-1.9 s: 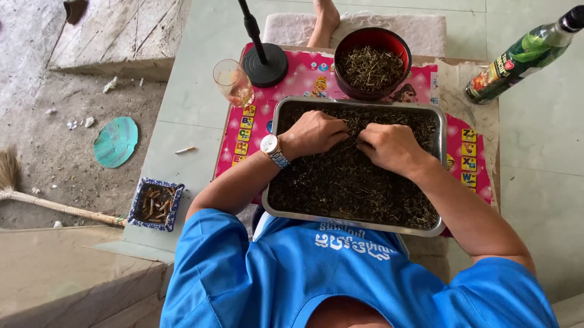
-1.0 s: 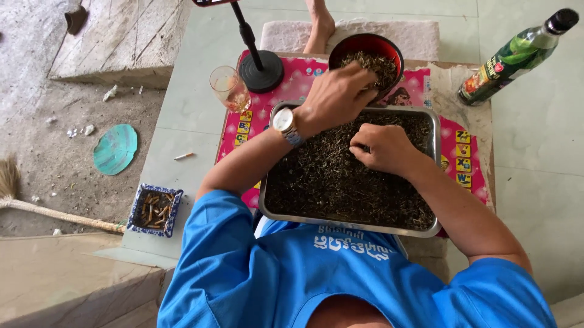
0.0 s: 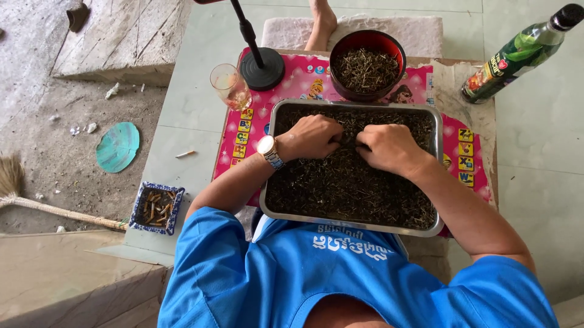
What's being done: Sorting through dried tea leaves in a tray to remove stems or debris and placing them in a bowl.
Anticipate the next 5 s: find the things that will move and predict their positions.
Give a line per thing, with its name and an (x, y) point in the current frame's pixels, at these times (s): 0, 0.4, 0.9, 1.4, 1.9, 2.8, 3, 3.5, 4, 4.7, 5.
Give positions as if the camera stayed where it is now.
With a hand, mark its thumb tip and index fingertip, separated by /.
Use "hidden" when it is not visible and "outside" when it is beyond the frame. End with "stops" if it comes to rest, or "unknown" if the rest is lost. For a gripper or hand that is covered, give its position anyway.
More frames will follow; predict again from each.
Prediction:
left hand: (336, 143)/(335, 141) (337, 145)/(331, 141) (376, 70)/(380, 58) (334, 146)/(334, 142) (334, 140)/(330, 140) (312, 191)/(333, 139) (327, 169)/(346, 133) (343, 148)/(344, 142) (346, 143)/(349, 134) (355, 154)/(350, 149) (352, 144)/(351, 145)
right hand: (359, 146)/(363, 142) (359, 146)/(361, 143) (357, 147)/(357, 145) (358, 145)/(360, 146) (359, 140)/(355, 141) (376, 205)/(367, 140) (369, 173)/(350, 127) (356, 151)/(358, 136) (357, 146)/(360, 142) (353, 153)/(358, 152) (352, 148)/(350, 136)

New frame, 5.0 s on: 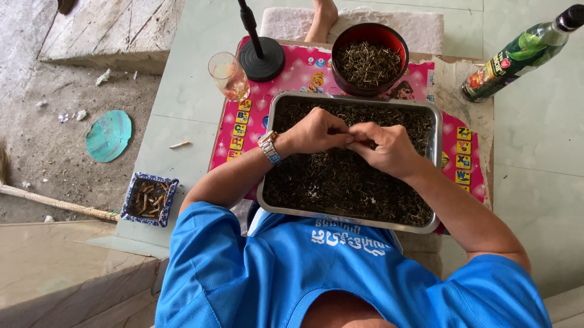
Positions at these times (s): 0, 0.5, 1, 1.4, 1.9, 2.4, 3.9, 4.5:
left hand: (350, 140)/(348, 141) (382, 36)/(381, 40) (335, 139)/(334, 136) (336, 132)/(333, 134) (216, 156)/(221, 151) (199, 189)/(181, 175) (211, 197)/(202, 195) (196, 174)/(189, 171)
right hand: (349, 143)/(348, 132) (355, 134)/(362, 123) (354, 139)/(364, 136) (355, 141)/(358, 137) (357, 141)/(359, 143) stops

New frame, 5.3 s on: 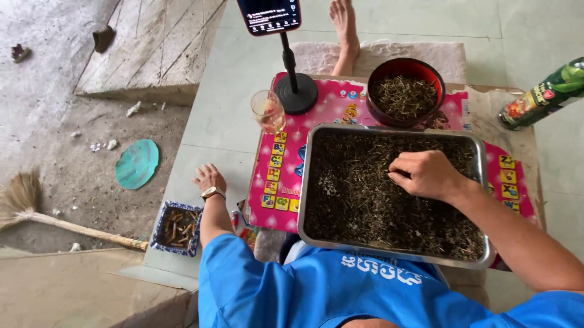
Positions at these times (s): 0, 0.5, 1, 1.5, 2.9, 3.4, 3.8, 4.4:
cigarette: hidden hidden hidden outside (343, 308) (334, 313) (329, 316) (231, 243)
left hand: (214, 175)/(208, 163) (215, 179)/(216, 179) (222, 293)/(232, 285) (278, 217)/(310, 209) (360, 313)/(374, 277) (387, 322)/outside (371, 319)/outside (135, 181)/(142, 185)
right hand: (392, 173)/(398, 173) (386, 169)/(392, 169) (382, 175)/(384, 162) (381, 177)/(383, 170) (392, 186)/(390, 170) (387, 178)/(385, 174) (396, 104)/(396, 100) (379, 196)/(368, 168)

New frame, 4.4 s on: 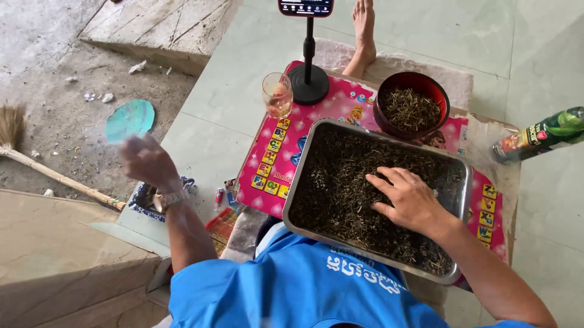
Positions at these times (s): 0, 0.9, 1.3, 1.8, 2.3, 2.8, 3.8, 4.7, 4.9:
cigarette: (226, 219) (182, 181) (186, 184) (183, 185) (185, 182) (182, 184) hidden (193, 178) (193, 178)
left hand: (141, 137)/(147, 142) (198, 177)/(195, 176) (202, 181)/(200, 178) (200, 180)/(197, 177) (204, 177)/(199, 177) (202, 176)/(197, 177) (197, 183)/(193, 182) (329, 184)/(332, 171) (340, 187)/(344, 182)
right hand: (375, 204)/(370, 175) (376, 209)/(370, 175) (376, 209)/(371, 176) (378, 209)/(372, 177) (377, 210)/(372, 177) (377, 210)/(371, 177) (376, 210)/(371, 177) (381, 194)/(386, 193) (377, 197)/(383, 190)

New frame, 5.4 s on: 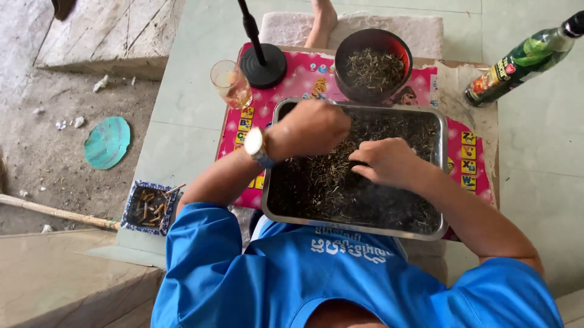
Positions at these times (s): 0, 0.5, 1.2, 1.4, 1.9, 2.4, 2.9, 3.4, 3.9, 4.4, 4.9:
left hand: (343, 126)/(332, 131) (342, 90)/(339, 98) (333, 164)/(343, 153) (339, 150)/(341, 147) (349, 139)/(328, 146) (340, 99)/(338, 106) (312, 140)/(311, 144) (341, 126)/(339, 130) (349, 116)/(348, 115) (333, 128)/(336, 125) (337, 135)/(336, 133)
right hand: (357, 168)/(361, 159) (363, 144)/(366, 142) (361, 176)/(356, 158) (366, 154)/(363, 140) (367, 162)/(369, 157) (377, 164)/(373, 152) (381, 139)/(376, 139) (373, 147)/(371, 145) (377, 133)/(380, 132) (374, 131)/(374, 118) (365, 145)/(368, 140)

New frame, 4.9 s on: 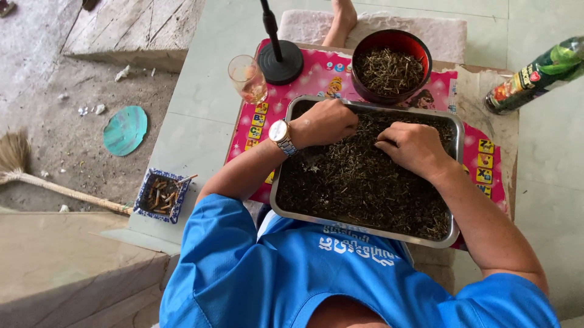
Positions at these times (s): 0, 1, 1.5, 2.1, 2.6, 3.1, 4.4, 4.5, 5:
left hand: (352, 132)/(351, 130) (347, 141)/(346, 139) (356, 142)/(356, 139) (357, 145)/(360, 143) (362, 143)/(358, 145) (351, 143)/(351, 138) (357, 135)/(352, 139) (359, 124)/(356, 130) (354, 118)/(353, 119)
right hand: (380, 143)/(384, 139) (377, 144)/(379, 136) (377, 152)/(379, 145) (378, 152)/(385, 145) (380, 146)/(384, 142) (381, 144)/(383, 140) (420, 138)/(416, 132) (416, 133)/(410, 128) (390, 121)/(389, 125)

